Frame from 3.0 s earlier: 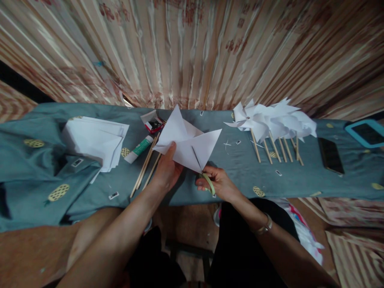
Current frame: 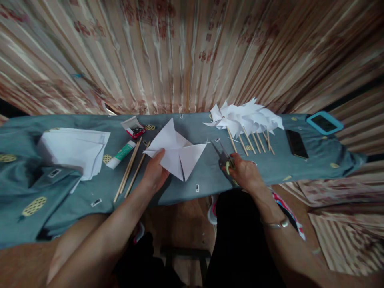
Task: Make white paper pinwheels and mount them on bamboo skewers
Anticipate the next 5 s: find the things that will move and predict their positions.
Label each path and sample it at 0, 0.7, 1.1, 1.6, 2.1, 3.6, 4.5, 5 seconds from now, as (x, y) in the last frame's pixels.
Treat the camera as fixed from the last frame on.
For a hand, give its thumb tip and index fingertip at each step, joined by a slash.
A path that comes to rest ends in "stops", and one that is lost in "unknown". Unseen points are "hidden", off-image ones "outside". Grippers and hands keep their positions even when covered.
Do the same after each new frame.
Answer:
white paper square with diagonal cuts: (176, 150) (182, 159) stops
left hand: (166, 149)/(167, 144) (167, 155)/(161, 144) (182, 170)/(187, 163) (184, 172)/(187, 163) (185, 173)/(188, 164) (181, 176)/(185, 168) (127, 158)/(125, 146) (123, 159)/(125, 153)
right hand: (227, 167)/(231, 157) (225, 162)/(226, 160) (194, 155)/(195, 144) (192, 154)/(194, 141) (205, 149)/(206, 138) (202, 149)/(205, 142) (192, 150)/(191, 143) (176, 153)/(175, 148)

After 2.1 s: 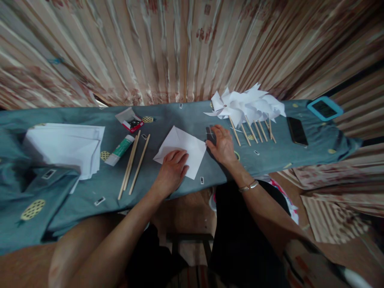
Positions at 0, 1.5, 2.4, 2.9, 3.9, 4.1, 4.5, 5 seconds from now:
green and white glue stick: (122, 148) (122, 148) (120, 148) (125, 143) (194, 139) (196, 137) (198, 138) (196, 140)
white glue stick cap: (112, 160) (112, 160) (110, 158) (109, 157) (120, 152) stops
left hand: (187, 166)/(190, 156) (184, 170)/(187, 161) (125, 154)/(122, 141) (121, 156)/(123, 149) (127, 152)/(129, 143) (127, 152)/(126, 138) (180, 168)/(184, 156) (188, 173)/(189, 161)
right hand: (207, 141)/(208, 129) (203, 140)/(206, 134) (194, 142)/(192, 135) (178, 146)/(177, 141) (195, 136)/(190, 139) (194, 136)/(192, 138) (196, 134)/(196, 140) (190, 141)/(193, 142)

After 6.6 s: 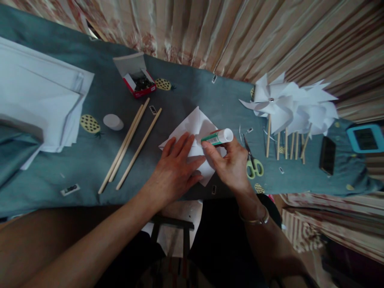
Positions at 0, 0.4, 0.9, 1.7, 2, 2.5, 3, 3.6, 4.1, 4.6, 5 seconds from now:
green and white glue stick: (215, 138) (213, 138) (211, 140) (212, 143) (212, 144) (214, 146) (215, 146) (216, 143) (216, 140) (215, 138) (212, 137)
right hand: (204, 143)/(209, 140) (203, 143)/(207, 140) (200, 145)/(204, 141) (200, 150)/(203, 144) (201, 150)/(204, 145) (202, 151)/(205, 145) (203, 151)/(207, 144) (206, 149)/(208, 142) (205, 146)/(209, 140) (204, 144)/(208, 139) (201, 144)/(205, 139)

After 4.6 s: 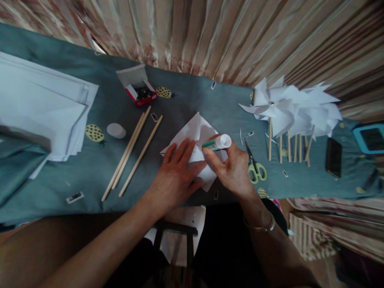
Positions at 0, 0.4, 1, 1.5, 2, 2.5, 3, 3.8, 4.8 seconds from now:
green and white glue stick: (215, 143) (213, 143) (240, 140) (231, 142) (215, 154) (212, 156) (213, 159) (202, 165) (120, 125)
white glue stick cap: (116, 130) (116, 130) (116, 130) (116, 130) (159, 151) (182, 154) (185, 155) (178, 164) (99, 139)
left hand: (199, 181)/(206, 163) (199, 181)/(207, 162) (198, 180)/(206, 164) (124, 138)/(112, 111) (163, 158)/(157, 142) (189, 166)/(182, 148) (188, 168)/(179, 148) (191, 176)/(187, 160) (176, 176)/(183, 166)
right hand: (205, 149)/(209, 144) (202, 149)/(206, 145) (236, 138)/(230, 140) (240, 137)/(232, 141) (222, 161)/(217, 148) (218, 164)/(214, 149) (215, 168)/(212, 152) (201, 175)/(198, 160) (222, 169)/(212, 167)

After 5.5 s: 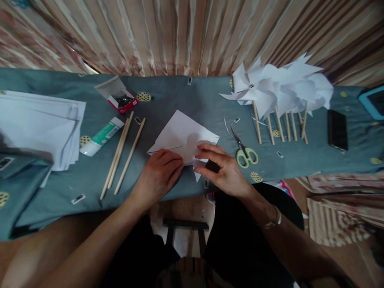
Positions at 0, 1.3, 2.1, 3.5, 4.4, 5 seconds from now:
white paper square with diagonal cuts: (185, 145) (184, 144) (183, 142) (176, 142) (172, 145) (172, 144)
left hand: (183, 165)/(186, 167) (181, 162)/(184, 161) (180, 164)/(183, 160) (177, 170)/(179, 173) (175, 177)/(179, 166) (176, 176)/(182, 166)
right hand: (196, 168)/(194, 161) (194, 153)/(183, 150) (194, 155)/(182, 147) (214, 143)/(206, 137) (185, 156)/(182, 156) (182, 152)/(180, 155)

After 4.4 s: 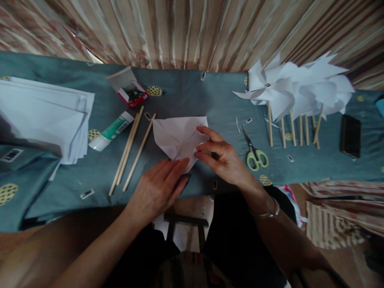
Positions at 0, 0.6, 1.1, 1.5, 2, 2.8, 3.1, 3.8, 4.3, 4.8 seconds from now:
left hand: (186, 177)/(190, 166) (186, 175)/(193, 166) (186, 175)/(192, 168) (186, 175)/(192, 169) (186, 174)/(192, 169) (187, 174)/(187, 175) (187, 174)/(189, 171) (184, 176)/(190, 165) (175, 184)/(188, 174) (161, 175)/(175, 166)
right hand: (196, 155)/(193, 155) (192, 151)/(190, 154) (191, 151)/(190, 152) (190, 152)/(187, 152) (191, 154)/(181, 151) (185, 159)/(170, 151) (200, 154)/(184, 142) (205, 124)/(207, 102) (205, 123)/(206, 104) (198, 135)/(197, 120)

